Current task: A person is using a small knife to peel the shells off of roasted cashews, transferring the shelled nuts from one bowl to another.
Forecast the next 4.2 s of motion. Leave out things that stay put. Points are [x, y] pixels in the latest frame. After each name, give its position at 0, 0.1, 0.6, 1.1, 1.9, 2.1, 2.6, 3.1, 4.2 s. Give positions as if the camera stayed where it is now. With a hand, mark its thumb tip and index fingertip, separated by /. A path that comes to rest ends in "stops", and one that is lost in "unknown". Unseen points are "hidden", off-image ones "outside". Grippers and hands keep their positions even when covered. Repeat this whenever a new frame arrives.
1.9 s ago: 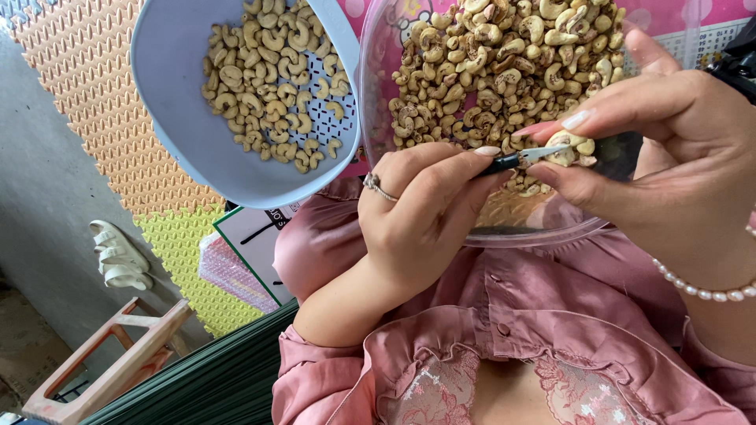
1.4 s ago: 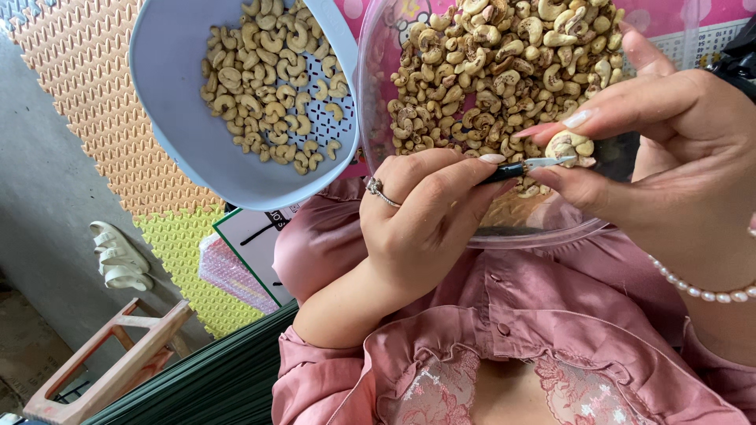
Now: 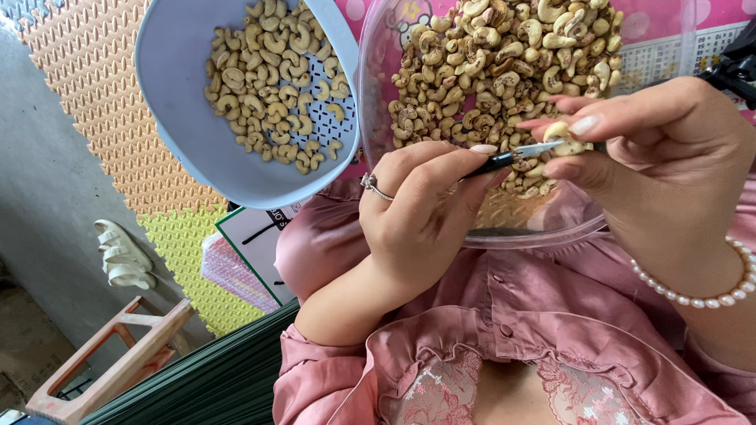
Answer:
small black-handled knife: [506, 158] [508, 160] [500, 151] [509, 154] [510, 159] [513, 161] [490, 133] [500, 156] [487, 140]
left hand: [492, 172]/[477, 152] [495, 173]/[479, 154] [493, 166]/[477, 146] [498, 168]/[483, 147] [493, 172]/[483, 152] [497, 173]/[486, 154] [487, 151]/[470, 133] [487, 167]/[473, 151] [473, 154]/[461, 139]
right hand: [553, 163]/[593, 132] [553, 167]/[604, 136] [556, 176]/[599, 144] [555, 168]/[597, 136] [560, 169]/[606, 140] [560, 169]/[609, 142] [544, 164]/[590, 139] [544, 162]/[598, 144] [551, 153]/[595, 131]

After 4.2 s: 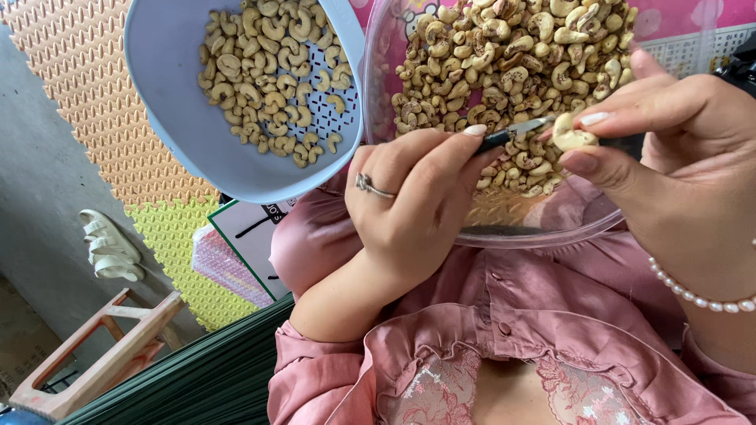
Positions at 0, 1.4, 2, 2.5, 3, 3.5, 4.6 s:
small black-handled knife: [501, 137] [512, 143] [480, 141] [415, 153] [222, 163] [290, 137] [485, 160]
cashew nut: [571, 135] [545, 154] [537, 138] [496, 146] [267, 92] hidden hidden
left hand: [485, 152]/[475, 135] [499, 155]/[485, 137] [483, 147]/[476, 129] [484, 149]/[471, 137] [266, 113]/[263, 108] [317, 106]/[304, 90] [536, 190]/[523, 159]
right hand: [563, 151]/[611, 130] [538, 164]/[578, 152] [530, 160]/[563, 136] [550, 150]/[544, 139] [573, 90]/[580, 82] [552, 111]/[555, 104] [576, 182]/[559, 169]

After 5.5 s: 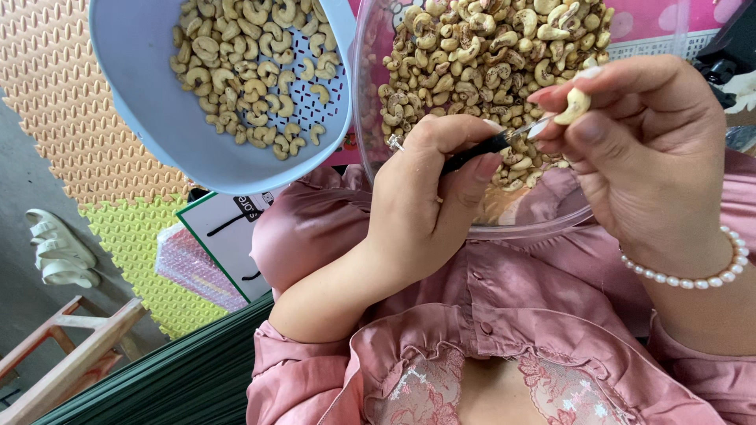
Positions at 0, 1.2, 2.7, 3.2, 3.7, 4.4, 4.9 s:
small black-handled knife: [497, 143] [496, 110] [477, 117] [421, 167] [335, 148] [402, 157] [328, 161]
cashew nut: [574, 107] [552, 111] [557, 119] [488, 167] [474, 157] [456, 145] [383, 146]
left hand: [488, 161]/[485, 130] [484, 128]/[476, 109] [471, 134]/[465, 115] [463, 161]/[468, 153] [375, 139]/[386, 135] [439, 164]/[435, 133] [376, 153]/[379, 132]
right hand: [574, 128]/[592, 91] [539, 131]/[560, 90] [560, 132]/[557, 93] [489, 154]/[522, 141] [495, 173]/[491, 158] [451, 140]/[463, 128] [472, 164]/[467, 146]

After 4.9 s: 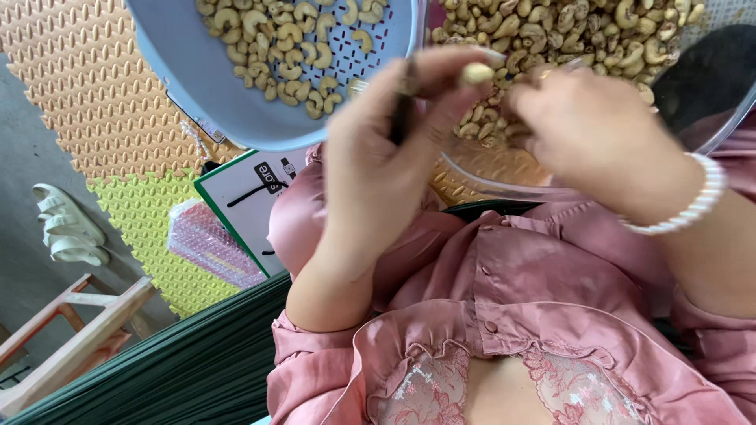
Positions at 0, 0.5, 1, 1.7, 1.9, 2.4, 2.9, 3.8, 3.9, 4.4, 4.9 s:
small black-handled knife: [405, 94] [366, 67] [609, 104] [635, 85] [632, 80] [628, 75] [620, 76] [617, 71] [615, 69] [627, 86] [613, 86]
cashew nut: hidden [529, 135] [637, 93] [673, 85] [665, 82] [659, 83] [656, 74] [650, 73] [647, 77] [653, 73] [652, 79]
left hand: [467, 83]/[472, 56] [428, 56]/outside [580, 114]/[571, 88] [605, 98]/[606, 70] [600, 92]/[602, 64] [581, 82]/[593, 67] [591, 89]/[592, 66] [598, 88]/[586, 63] [596, 86]/[582, 56] [601, 99]/[597, 75] [591, 98]/[585, 76]
right hand: [532, 123]/[525, 103] [536, 147]/[533, 118] [620, 146]/[646, 62] [639, 120]/[686, 55] [633, 120]/[677, 51] [637, 124]/[659, 54] [628, 117]/[661, 48] [625, 116]/[688, 24] [633, 116]/[671, 31] [612, 107]/[666, 42] [619, 86]/[651, 43]

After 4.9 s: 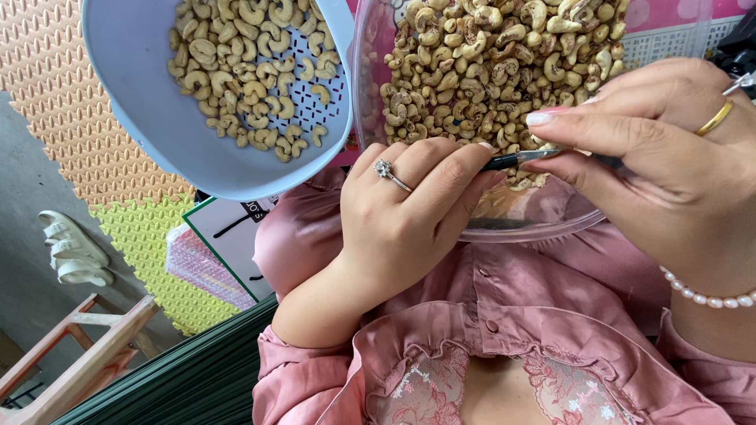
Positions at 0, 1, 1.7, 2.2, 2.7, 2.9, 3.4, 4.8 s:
small black-handled knife: [508, 161] [489, 150] [440, 140] [358, 172] [226, 182] [269, 166] [433, 163] [492, 173]
cashew nut: [549, 149] [562, 128] [533, 125] [412, 136] hidden hidden hidden hidden
cashew nut: hidden hidden hidden hidden hidden hidden [497, 164] [545, 149]
left hand: [492, 170]/[485, 151] [479, 164]/[469, 143] [481, 153]/[477, 129] [406, 151]/[405, 140] [285, 139]/[248, 127] [324, 134]/[300, 116] [487, 175]/[470, 165] [485, 186]/[482, 160]
right hand: [525, 151]/[543, 119] [548, 165]/[589, 102] [521, 147]/[550, 116] [479, 141]/[478, 129] [462, 179]/[461, 162] [471, 172]/[469, 169] [511, 165]/[507, 155] [514, 169]/[563, 133]

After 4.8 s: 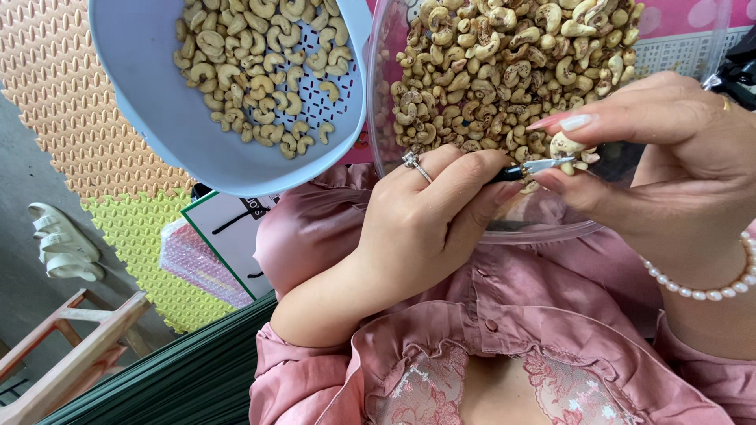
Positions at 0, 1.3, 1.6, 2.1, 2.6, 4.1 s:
small black-handled knife: [513, 172] [518, 175] [518, 169] [520, 161] [528, 161] [521, 155]
cashew nut: [565, 150] [562, 167] [564, 163] [564, 151] [569, 148] [561, 143]
left hand: [506, 185]/[503, 159] [515, 188]/[509, 160] [513, 179]/[504, 154] [520, 170]/[502, 148] [514, 158]/[506, 144] [524, 166]/[506, 146]
right hand: [532, 169]/[584, 134] [550, 177]/[558, 150] [541, 181]/[564, 135] [540, 178]/[569, 123] [540, 175]/[576, 118] [533, 170]/[571, 115]

